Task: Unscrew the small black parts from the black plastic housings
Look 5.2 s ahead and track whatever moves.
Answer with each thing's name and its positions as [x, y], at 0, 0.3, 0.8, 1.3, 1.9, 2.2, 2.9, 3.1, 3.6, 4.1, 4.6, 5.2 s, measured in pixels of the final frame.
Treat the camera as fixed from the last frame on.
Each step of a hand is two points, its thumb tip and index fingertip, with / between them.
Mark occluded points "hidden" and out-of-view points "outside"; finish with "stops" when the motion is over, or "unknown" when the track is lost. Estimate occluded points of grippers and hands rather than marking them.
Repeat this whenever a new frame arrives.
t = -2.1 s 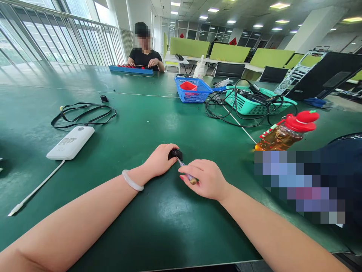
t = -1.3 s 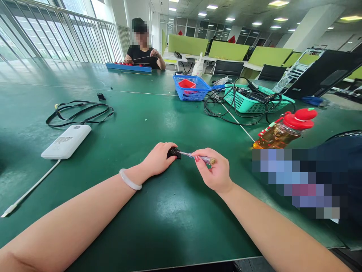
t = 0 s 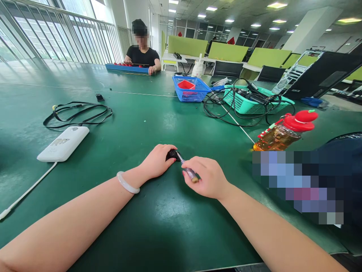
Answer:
clear-handled tester screwdriver: [188, 169] [181, 176] [195, 162] [189, 173] [188, 176] [188, 175] [189, 172] [188, 172] [186, 174] [188, 172] [192, 168] [194, 164]
right hand: [185, 171]/[182, 170] [178, 184]/[178, 181] [193, 163]/[190, 164] [186, 172]/[182, 174] [184, 174]/[181, 176] [183, 174]/[181, 175] [184, 171]/[182, 171] [183, 172]/[181, 171] [181, 174]/[180, 173] [184, 174]/[181, 173] [188, 168]/[186, 169] [191, 165]/[188, 164]

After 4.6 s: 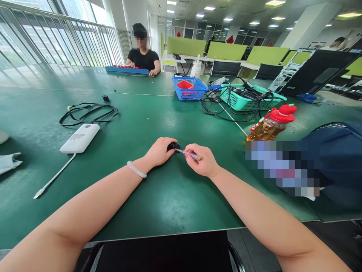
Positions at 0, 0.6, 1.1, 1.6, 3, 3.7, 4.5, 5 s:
right hand: [187, 155]/[185, 155] [189, 152]/[187, 152] [187, 153]/[183, 155] [187, 152]/[183, 153] [181, 157]/[185, 156] [180, 161]/[184, 158] [182, 159]/[183, 161] [183, 159]/[183, 161]

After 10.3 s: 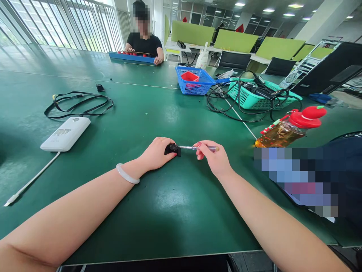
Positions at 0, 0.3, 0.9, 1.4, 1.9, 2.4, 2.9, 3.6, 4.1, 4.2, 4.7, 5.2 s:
clear-handled tester screwdriver: [200, 148] [199, 144] [198, 144] [199, 145] [202, 149] [204, 150] [198, 152] [204, 150] [201, 151] [201, 152] [199, 150] [192, 160]
small black part with metal pins: hidden hidden [177, 155] [179, 156] [182, 168] [192, 155] stops
left hand: [176, 154]/[176, 147] [176, 157]/[177, 149] [179, 165]/[178, 153] [180, 163]/[180, 153] [179, 160]/[180, 152] [177, 161]/[180, 150] [177, 162]/[179, 152] [178, 165]/[178, 152] stops
right hand: [197, 142]/[194, 148] [200, 141]/[197, 141] [202, 139]/[200, 141] [202, 139]/[200, 142] [204, 138]/[204, 145] [203, 148]/[201, 150] [194, 152]/[193, 155] [200, 145]/[202, 152] [196, 151]/[195, 152] [197, 152]/[195, 151] [196, 151]/[199, 133] [189, 162]/[188, 158]

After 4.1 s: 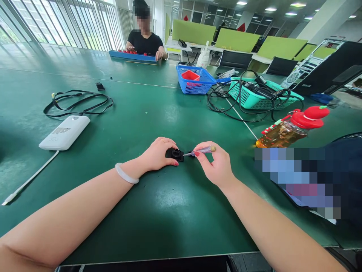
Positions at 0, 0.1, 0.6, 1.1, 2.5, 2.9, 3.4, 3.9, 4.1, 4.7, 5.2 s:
clear-handled tester screwdriver: [201, 151] [201, 152] [199, 150] [192, 160] [220, 147] [222, 142] [221, 142] [212, 143] [218, 140] [203, 146] [208, 145]
black plastic housing: [175, 154] [175, 154] [175, 154] [175, 154] [176, 154] [176, 154] [176, 154] [176, 153] [174, 151] [174, 157] [179, 164]
small black part with metal pins: [192, 155] [192, 155] [192, 155] [192, 155] [192, 155] [192, 155] [192, 155] [187, 153] [188, 153] [182, 157] [186, 162]
flat black rectangular frame: hidden hidden hidden hidden [175, 144] [168, 145] hidden hidden hidden hidden hidden
left hand: [178, 165]/[178, 152] [178, 165]/[178, 152] [179, 164]/[179, 152] [179, 164]/[176, 152] [176, 149]/[175, 140] [168, 148]/[169, 144] [167, 148]/[158, 148] [177, 157]/[183, 147] [173, 154]/[179, 144] [182, 161]/[186, 146] [188, 169]/[190, 158]
right hand: [196, 151]/[195, 152] [197, 152]/[195, 151] [196, 151]/[199, 133] [189, 162]/[187, 157] [225, 146]/[231, 132] [230, 134]/[232, 124] [229, 132]/[232, 123] [219, 136]/[220, 126] [225, 135]/[227, 125] [207, 142]/[206, 131] [213, 138]/[213, 127]

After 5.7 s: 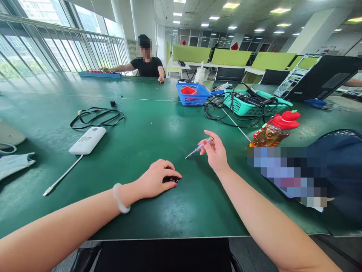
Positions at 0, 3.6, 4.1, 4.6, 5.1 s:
clear-handled tester screwdriver: [200, 147] [193, 155] stops
black plastic housing: [168, 179] [54, 195] hidden hidden [90, 181]
right hand: [204, 141]/[203, 132] [198, 145]/[197, 141] stops

